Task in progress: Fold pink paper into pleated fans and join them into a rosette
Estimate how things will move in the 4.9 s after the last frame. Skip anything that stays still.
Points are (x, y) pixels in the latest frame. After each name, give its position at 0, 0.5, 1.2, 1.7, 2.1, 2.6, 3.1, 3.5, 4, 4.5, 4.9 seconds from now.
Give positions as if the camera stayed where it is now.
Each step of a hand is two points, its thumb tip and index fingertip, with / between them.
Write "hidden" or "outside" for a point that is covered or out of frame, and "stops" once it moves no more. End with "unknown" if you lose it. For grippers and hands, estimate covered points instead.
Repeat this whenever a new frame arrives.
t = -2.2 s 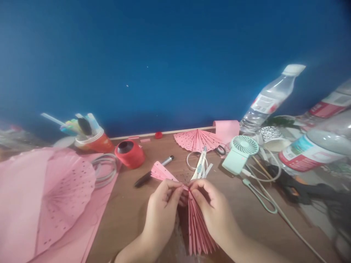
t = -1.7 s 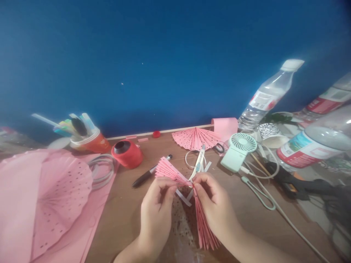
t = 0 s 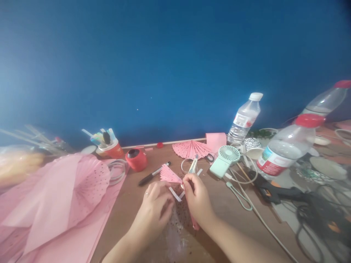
pleated pink paper strip: (183, 183) (183, 181) (179, 187) (177, 191) (177, 194) (177, 193) (177, 194) (178, 196) stops
right hand: (188, 183)/(184, 187) (188, 181)/(184, 184) (183, 186)/(181, 190) (182, 189)/(181, 193) (182, 195)/(181, 200) (182, 194)/(181, 200) (182, 192)/(180, 195) (183, 190)/(181, 193) (184, 190)/(181, 192) (183, 191)/(180, 194) (183, 192)/(181, 195)

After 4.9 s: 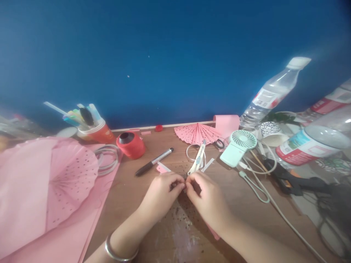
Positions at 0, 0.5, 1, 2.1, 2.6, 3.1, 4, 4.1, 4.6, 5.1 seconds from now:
pleated pink paper strip: (185, 189) (183, 191) (183, 190) (180, 193) (179, 192) (180, 192) (180, 194) stops
left hand: (181, 185)/(185, 188) (176, 185)/(181, 179) (176, 186)/(181, 183) (175, 187)/(182, 187) (175, 185)/(179, 185) (175, 186)/(179, 184) (175, 187)/(180, 192) (176, 191)/(181, 193) (175, 192)/(180, 191) (173, 191)/(176, 195)
right hand: (190, 184)/(189, 189) (190, 187)/(187, 191) (189, 186)/(188, 190) (184, 189)/(183, 190) stops

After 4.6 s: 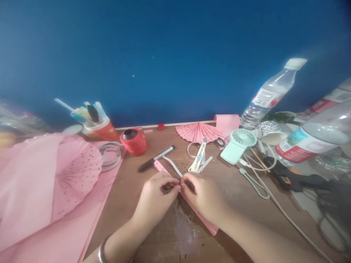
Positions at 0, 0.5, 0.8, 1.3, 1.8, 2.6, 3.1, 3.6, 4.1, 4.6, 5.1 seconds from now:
right hand: (185, 185)/(183, 188) (185, 185)/(183, 187) (184, 185)/(183, 187) (186, 187)/(185, 188) (185, 185)/(179, 185) (184, 185)/(178, 183) (184, 185)/(181, 188) (184, 184)/(182, 188) (188, 185)/(185, 188) (186, 186)/(185, 189) (187, 182)/(185, 186)

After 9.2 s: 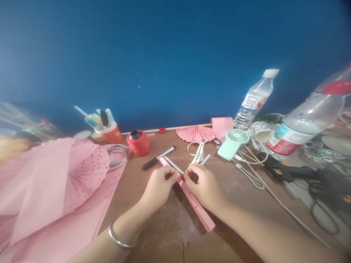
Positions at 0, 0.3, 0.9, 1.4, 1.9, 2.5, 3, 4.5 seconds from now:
pleated pink paper strip: (181, 181) (181, 181) (180, 184) (179, 182) (180, 181) (179, 180) (178, 178) (174, 178)
left hand: (179, 175)/(180, 181) (179, 174)/(180, 180) (174, 179)/(178, 183) (170, 180)/(174, 182) (182, 183)/(176, 177) (180, 182)/(179, 180) (179, 181)/(178, 177) (175, 178)/(172, 173)
right hand: (187, 176)/(188, 180) (186, 177)/(186, 181) (188, 179)/(188, 182) (188, 178)/(185, 181) (187, 179)/(184, 183) (193, 173)/(191, 173) (186, 174)/(181, 177) (189, 174)/(189, 185)

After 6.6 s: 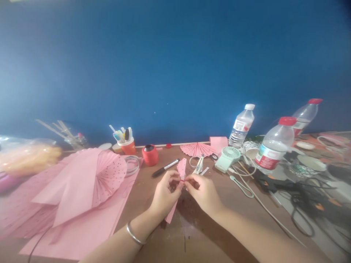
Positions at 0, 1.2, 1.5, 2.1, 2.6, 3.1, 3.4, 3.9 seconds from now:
pleated pink paper strip: (182, 183) (183, 183) (181, 183) (180, 184) (182, 193) (183, 193) (184, 193) (185, 192)
left hand: (183, 183)/(180, 176) (184, 182)/(183, 180) (185, 181)/(183, 178) (182, 180)/(182, 183) (183, 192)/(182, 201) (182, 191)/(182, 198) (185, 193)/(184, 198) (185, 195)/(187, 198)
right hand: (188, 182)/(185, 184) (192, 178)/(191, 182) (191, 181)/(190, 184) (195, 187)/(186, 184) (193, 192)/(185, 193) (187, 193)/(185, 196) (189, 189)/(187, 193) (190, 187)/(190, 192)

